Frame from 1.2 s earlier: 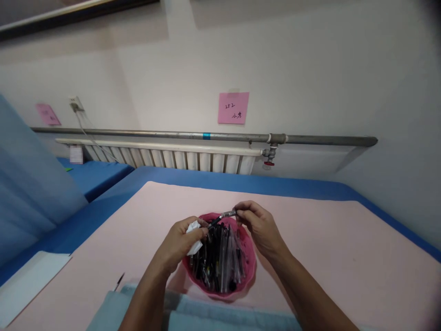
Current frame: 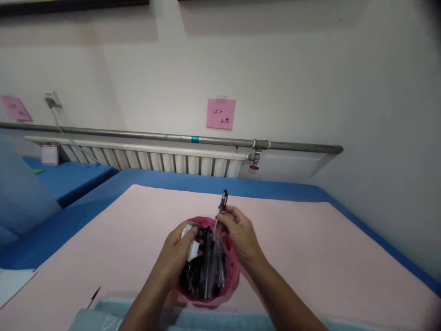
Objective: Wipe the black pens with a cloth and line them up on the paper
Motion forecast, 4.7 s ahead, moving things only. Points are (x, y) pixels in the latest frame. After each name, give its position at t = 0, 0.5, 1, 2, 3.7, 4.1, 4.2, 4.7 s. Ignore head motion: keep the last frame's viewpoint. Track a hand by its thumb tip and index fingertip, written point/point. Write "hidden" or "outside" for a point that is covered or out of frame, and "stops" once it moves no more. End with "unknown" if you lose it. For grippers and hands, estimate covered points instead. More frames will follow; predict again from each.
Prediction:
white wiping cloth: (191, 242) (191, 246) (182, 238) (152, 234) (170, 232) (189, 244) (194, 247) (193, 249)
black pen with clear barrel: (220, 211) (252, 218) (252, 219) (247, 222) stops
left hand: (200, 226)/(202, 227) (203, 229)/(201, 232) (190, 220)/(191, 223) (122, 210)/(156, 226) (180, 222)/(181, 230) (198, 242)/(199, 243) (200, 248)/(202, 249) (194, 252)/(194, 247)
right hand: (220, 214)/(218, 210) (253, 218)/(249, 214) (232, 207)/(230, 200) (284, 189)/(250, 214) (228, 227)/(225, 232) (225, 241)/(220, 242) (225, 241)/(219, 240) (229, 244)/(219, 240)

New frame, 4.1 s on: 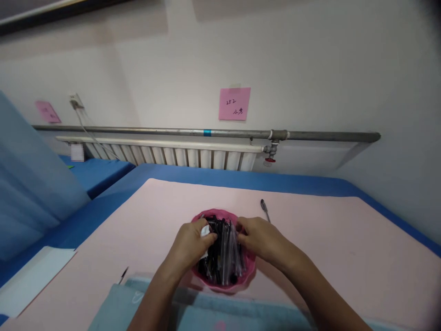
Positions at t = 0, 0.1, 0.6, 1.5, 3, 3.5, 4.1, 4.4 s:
white wiping cloth: (205, 234) (210, 237) (209, 240) (200, 237) (189, 227) (200, 236) (186, 227) (187, 229)
black pen with clear barrel: hidden hidden hidden (231, 209) (206, 218) (209, 219) (185, 206) (188, 205)
left hand: (214, 233)/(215, 234) (216, 239)/(218, 240) (210, 243)/(210, 238) (209, 223)/(208, 226) (198, 206)/(196, 209) (213, 215)/(211, 218) (190, 203)/(190, 200) (193, 206)/(194, 202)
right hand: (241, 233)/(236, 234) (241, 234)/(235, 233) (245, 237)/(235, 233) (236, 220)/(230, 217) (225, 235)/(216, 235) (216, 227)/(215, 223) (223, 239)/(217, 244) (213, 246)/(215, 250)

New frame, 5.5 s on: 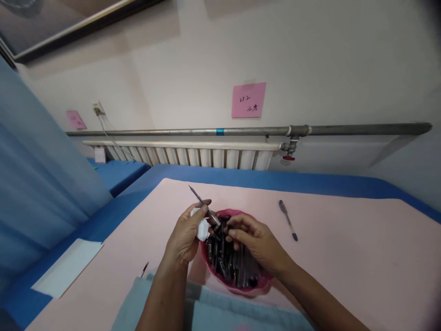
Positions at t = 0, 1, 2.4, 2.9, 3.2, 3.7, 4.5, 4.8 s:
white wiping cloth: (203, 229) (207, 232) (210, 232) (210, 232) (211, 233) (210, 234) (199, 225) (199, 226)
black pen with clear barrel: (205, 206) (211, 211) (213, 213) (212, 212) (213, 213) (212, 212) (193, 203) (193, 204)
left hand: (211, 205)/(210, 202) (217, 208)/(214, 205) (218, 208)/(217, 211) (218, 210)/(218, 213) (218, 211)/(219, 215) (217, 210)/(218, 212) (197, 202)/(200, 201) (197, 202)/(200, 202)
right hand: (230, 230)/(228, 224) (230, 230)/(230, 229) (230, 230)/(227, 232) (228, 231)/(225, 232) (229, 231)/(227, 238) (227, 230)/(228, 238) (235, 229)/(232, 233) (238, 230)/(232, 231)

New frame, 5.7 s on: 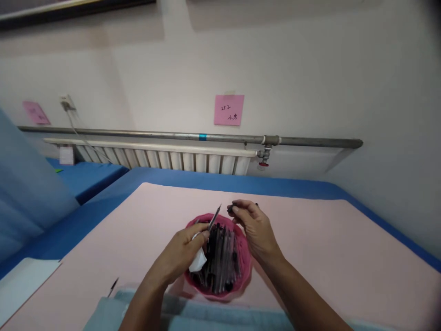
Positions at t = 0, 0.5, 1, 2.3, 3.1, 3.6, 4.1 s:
white wiping cloth: (198, 259) (202, 264) (204, 262) (184, 238) (188, 242) (204, 257) (205, 258)
black pen with clear barrel: (210, 226) (218, 230) (216, 229) (186, 211) (192, 215) (215, 227) (216, 227)
left hand: (209, 231)/(218, 225) (216, 238)/(225, 231) (215, 233)/(223, 238) (189, 211)/(192, 216) (195, 215)/(195, 224) (217, 229)/(216, 238) (217, 229)/(217, 237)
right hand: (234, 205)/(234, 203) (238, 203)/(237, 199) (225, 214)/(227, 205) (221, 227)/(215, 228) (210, 237)/(205, 240) (231, 206)/(233, 203) (229, 207)/(229, 204)

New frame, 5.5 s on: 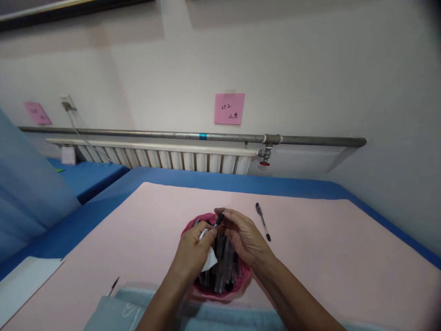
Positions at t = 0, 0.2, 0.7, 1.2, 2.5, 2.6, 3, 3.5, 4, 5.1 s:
white wiping cloth: (209, 257) (210, 257) (209, 256) (207, 257) (183, 236) (183, 240) (188, 250) (188, 253) (195, 249) (196, 247)
black pen with clear barrel: (215, 226) (216, 226) (215, 227) (214, 227) (183, 214) (188, 217) (204, 225) (209, 227) (209, 227) (268, 224)
left hand: (217, 229)/(219, 236) (216, 229)/(218, 236) (215, 228)/(218, 236) (214, 228)/(217, 234) (187, 214)/(187, 223) (191, 218)/(192, 225) (203, 229)/(201, 236) (203, 234)/(202, 240) (206, 231)/(207, 232) (204, 228)/(204, 230)
right hand: (223, 212)/(220, 211) (224, 210)/(221, 210) (223, 212)/(221, 210) (223, 212)/(221, 211) (206, 233)/(197, 230) (218, 219)/(212, 215) (233, 211)/(228, 207) (235, 211)/(229, 209) (223, 214)/(224, 205) (270, 214)/(266, 215)

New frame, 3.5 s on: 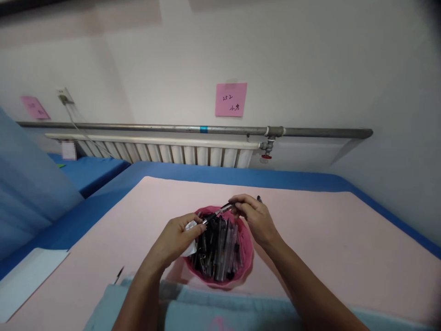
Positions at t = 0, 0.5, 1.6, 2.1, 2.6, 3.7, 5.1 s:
white wiping cloth: (190, 244) (197, 240) (198, 238) (197, 238) (195, 236) hidden (192, 232)
black pen with clear barrel: (210, 219) (211, 218) (269, 216) (270, 215) (268, 214) stops
left hand: (205, 226)/(204, 231) (207, 223)/(209, 224) (205, 220)/(206, 222) (201, 219)/(205, 222) (199, 218)/(203, 221) (211, 242)/(213, 241) (202, 211)/(199, 213)
right hand: (236, 203)/(230, 201) (225, 206)/(226, 197) (271, 206)/(267, 208) (273, 213)/(269, 212) (270, 206)/(266, 204) (235, 218)/(232, 222) (213, 233)/(206, 214)

